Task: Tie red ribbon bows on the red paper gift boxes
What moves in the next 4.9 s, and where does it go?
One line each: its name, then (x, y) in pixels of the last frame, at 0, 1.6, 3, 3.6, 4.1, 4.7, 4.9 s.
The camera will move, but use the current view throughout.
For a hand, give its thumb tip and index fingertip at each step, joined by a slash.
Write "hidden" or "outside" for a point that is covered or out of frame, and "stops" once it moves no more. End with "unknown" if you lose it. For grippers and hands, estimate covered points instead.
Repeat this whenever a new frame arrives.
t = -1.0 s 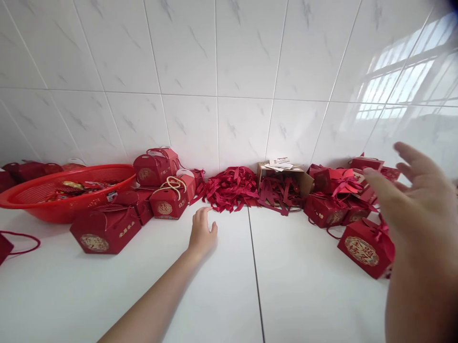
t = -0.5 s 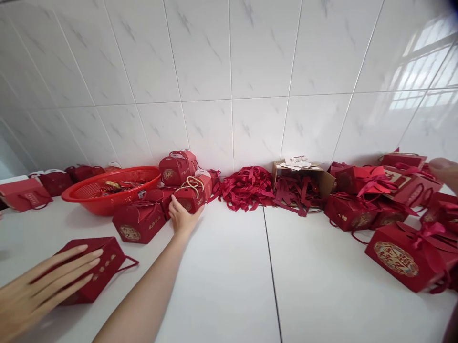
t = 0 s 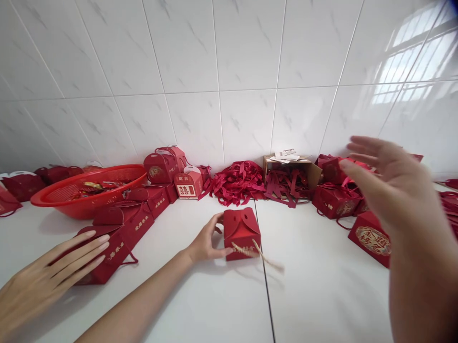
red gift box with beige rope handle: (241, 233) (261, 252) (259, 255) (256, 248) stops
red satin ribbon: hidden (387, 323) (309, 259) (277, 231) (318, 218) (272, 239) (273, 237)
left hand: (230, 248)/(229, 217) (239, 217)/(236, 195) (262, 228)/(262, 225) (250, 193)/(248, 202) (256, 246)/(241, 228) (241, 228)/(241, 222) (244, 232)/(245, 222)
right hand: (328, 169)/(333, 149) (389, 172)/(379, 183) (272, 227)/(269, 226) (259, 198)/(252, 188) (377, 179)/(377, 162) (256, 221)/(266, 226) (255, 220)/(263, 225)

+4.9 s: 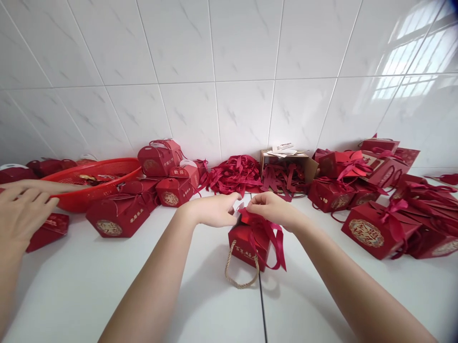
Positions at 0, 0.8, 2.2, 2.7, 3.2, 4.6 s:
red satin ribbon: (266, 229) (266, 229) (252, 222) (254, 231) (251, 230) (252, 235)
left hand: (237, 224)/(239, 214) (235, 218)/(240, 207) (218, 179)/(213, 168) (232, 226)/(219, 232) (225, 229)/(219, 233) unknown
right hand: (249, 212)/(256, 217) (249, 210)/(257, 213) (277, 202)/(286, 219) (275, 222)/(280, 224) (283, 224)/(282, 239) (279, 255)/(268, 242)

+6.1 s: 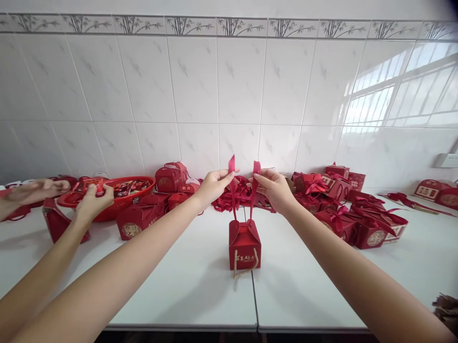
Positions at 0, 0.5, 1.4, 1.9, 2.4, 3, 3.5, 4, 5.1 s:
red gift box with beige rope handle: (245, 246) (245, 246) (245, 246) (245, 246) (245, 246) (248, 249) (253, 250) (251, 256) (246, 259)
red satin ribbon: (244, 215) (244, 216) (247, 204) (245, 201) (245, 231) (247, 235) (249, 230) (249, 234) (245, 239)
left hand: (238, 172)/(240, 171) (242, 171)/(244, 166) (246, 197)/(245, 181) (228, 197)/(227, 176) (212, 233)/(209, 235) (227, 231)/(223, 233) (244, 225)/(249, 225) (241, 236)/(250, 234) (238, 227)/(236, 240)
right hand: (254, 173)/(256, 176) (252, 170)/(252, 176) (257, 197)/(249, 202) (270, 202)/(262, 199) (286, 224)/(284, 220) (262, 232)/(272, 236) (256, 223)/(258, 233) (252, 238)/(253, 240) (260, 235)/(263, 238)

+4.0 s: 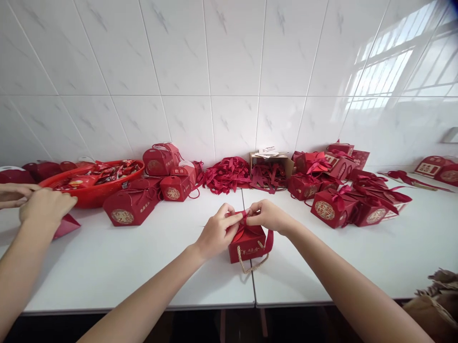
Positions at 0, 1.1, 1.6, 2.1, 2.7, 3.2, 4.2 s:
red gift box with beige rope handle: (247, 240) (242, 243) (243, 237) (291, 182) (322, 146) stops
red satin ribbon: (245, 218) (240, 224) (240, 221) (289, 171) (320, 139) stops
red floral paper gift pouch: (66, 226) (66, 226) (66, 226) (66, 226) (66, 226) (160, 196) (220, 197)
left hand: (236, 221)/(246, 218) (233, 212)/(230, 226) (212, 204)/(217, 210) (214, 212)/(214, 217) (193, 203)/(182, 193) (158, 191)/(148, 191) (213, 207)/(216, 205)
right hand: (248, 223)/(249, 225) (256, 219)/(260, 221) (262, 243)/(255, 203) unknown

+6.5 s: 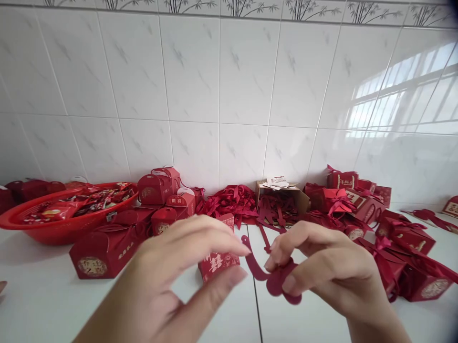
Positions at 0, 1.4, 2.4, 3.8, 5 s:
red floral paper gift pouch: (219, 257) (219, 248) (261, 251) (306, 225) (304, 246)
dark red strap with flower-shaped end: (274, 276) (270, 284) (261, 241) (273, 209) (271, 274)
left hand: (228, 270)/(231, 254) (211, 241)/(207, 209) (255, 221)/(256, 216) (243, 213)/(248, 216) (268, 250)/(291, 245)
right hand: (296, 277)/(291, 293) (287, 284)/(277, 311) (272, 226)/(276, 228) (310, 207)/(326, 204) (288, 262)/(309, 256)

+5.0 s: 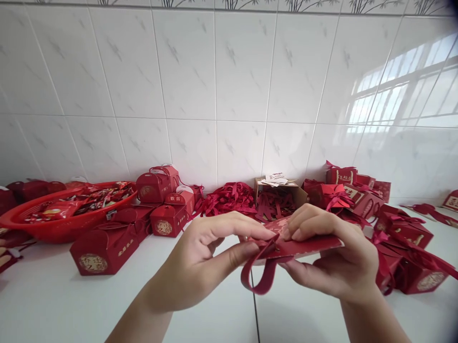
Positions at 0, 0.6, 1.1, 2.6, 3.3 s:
red floral paper gift pouch: (293, 242) (287, 244) (279, 241) (264, 236) (251, 257)
dark red strap with flower-shaped end: (260, 270) (257, 270) (253, 270) (249, 244) (248, 214)
left hand: (258, 247)/(280, 241) (257, 249)/(270, 249) (243, 295)/(281, 262) (244, 235)/(263, 224) (248, 222)/(244, 197)
right hand: (280, 258)/(299, 251) (275, 257)/(289, 250) (278, 256)/(285, 242) (270, 238)/(257, 228) (259, 227)/(259, 226)

